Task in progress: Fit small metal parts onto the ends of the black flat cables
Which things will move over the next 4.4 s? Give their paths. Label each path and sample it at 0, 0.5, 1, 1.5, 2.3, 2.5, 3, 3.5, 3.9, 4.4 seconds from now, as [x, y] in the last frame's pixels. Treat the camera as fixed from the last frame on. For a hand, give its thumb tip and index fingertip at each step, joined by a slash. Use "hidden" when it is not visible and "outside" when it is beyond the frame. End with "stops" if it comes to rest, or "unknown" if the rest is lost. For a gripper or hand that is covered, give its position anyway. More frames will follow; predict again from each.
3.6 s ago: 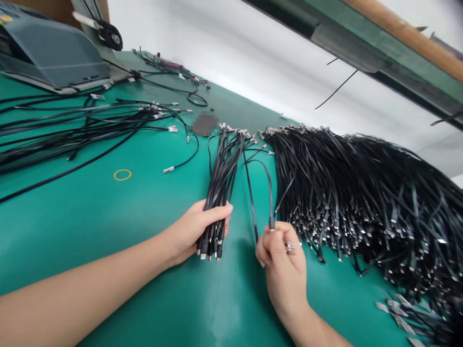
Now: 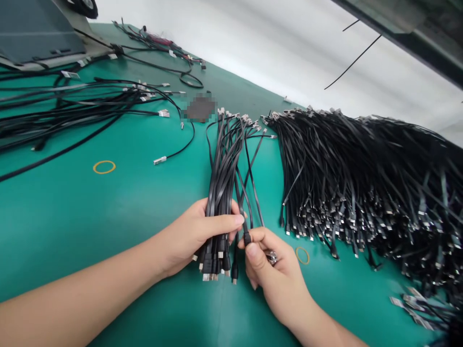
bundle of black flat cables: [222, 191] [223, 192] [231, 194] [233, 195] [226, 196] [227, 195] [224, 192] [228, 194] stops
small metal nail clipper: [272, 257] [307, 276] [272, 265] [265, 264] [276, 222] [270, 229] [267, 234] [261, 226] [249, 235] [246, 238]
left hand: [245, 217]/[238, 219] [241, 220]/[235, 221] [249, 232]/[248, 222] [254, 231]/[249, 225] [248, 232]/[245, 226] [249, 228]/[248, 217] [245, 222]/[245, 207] [242, 228]/[250, 209] stops
right hand: [246, 242]/[239, 250] [282, 244]/[279, 258] [247, 253]/[250, 264] [239, 256]/[245, 260] [264, 222]/[263, 220] [256, 228]/[259, 232] [254, 236]/[258, 233] [265, 227]/[248, 220] [254, 238]/[245, 230] [253, 240]/[243, 235]

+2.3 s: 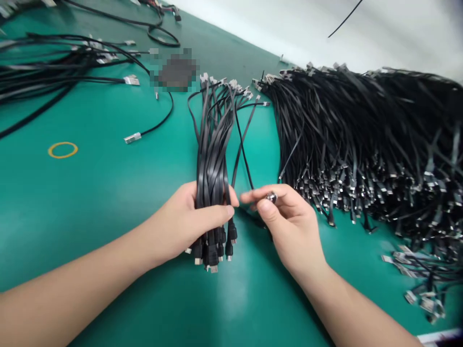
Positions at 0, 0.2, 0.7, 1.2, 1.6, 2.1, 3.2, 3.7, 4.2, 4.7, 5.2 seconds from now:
bundle of black flat cables: [213, 173] [214, 173] [211, 169] [216, 172] [217, 173] [216, 176] [214, 178] [213, 166] [221, 163] [224, 155] [224, 157]
small metal nail clipper: [271, 198] [265, 205] [262, 211] [255, 203] [242, 214] [240, 217] [238, 219] [249, 219] [281, 224] [265, 219] [256, 224]
left hand: [240, 210]/[237, 204] [241, 206]/[240, 195] [236, 200]/[238, 185] [234, 207]/[242, 186] [233, 204]/[242, 187] [234, 203]/[243, 186] [237, 201]/[243, 185] [241, 196]/[238, 187] [249, 195]/[239, 191] [231, 194]/[244, 185] [239, 203]/[242, 186]
right hand: [258, 198]/[257, 197] [249, 205]/[253, 210] [248, 214]/[252, 210] [260, 203]/[240, 198] [249, 216]/[238, 209] [248, 218]/[236, 214] [246, 220]/[236, 217] [254, 228]/[246, 217] [277, 236]/[268, 228] [256, 223]/[243, 220] [233, 235]/[234, 219]

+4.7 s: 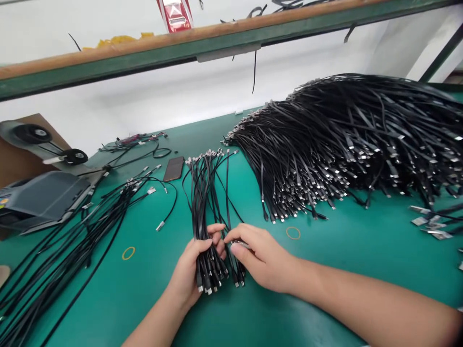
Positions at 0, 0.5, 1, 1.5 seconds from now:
right hand: [236, 249]/[225, 251] [231, 263]/[225, 252] stops

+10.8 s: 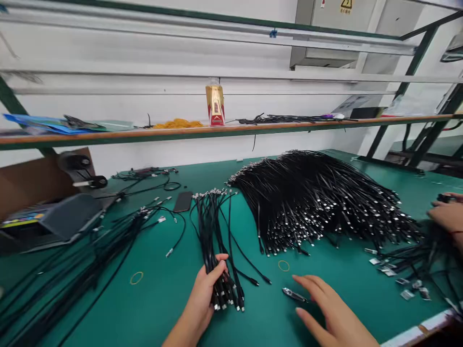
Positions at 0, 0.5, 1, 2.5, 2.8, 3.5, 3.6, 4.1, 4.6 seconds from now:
small metal nail clipper: [294, 295] [258, 258] [237, 268] [238, 273] [237, 273] [236, 277] [236, 277] [236, 278] [243, 272]

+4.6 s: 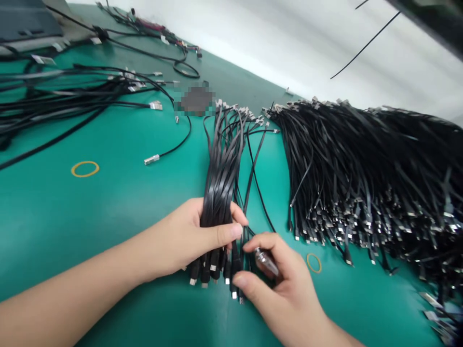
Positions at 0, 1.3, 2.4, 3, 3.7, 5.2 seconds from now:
bundle of black flat cables: [220, 191] [221, 198] [224, 198] [226, 196] [227, 205] [225, 205]
small metal nail clipper: [266, 262] [274, 255] [254, 262] [261, 274] [297, 277] [279, 286]
left hand: [251, 227]/[245, 225] [253, 239]/[249, 233] [244, 243]/[242, 236] [254, 246]/[242, 239] [248, 232]/[251, 229] [256, 252]/[251, 246]
right hand: [236, 270]/[245, 255] [251, 253]/[252, 265] [251, 263]/[246, 264] [239, 273]/[241, 270] [273, 271]/[269, 265] [249, 293]/[248, 292]

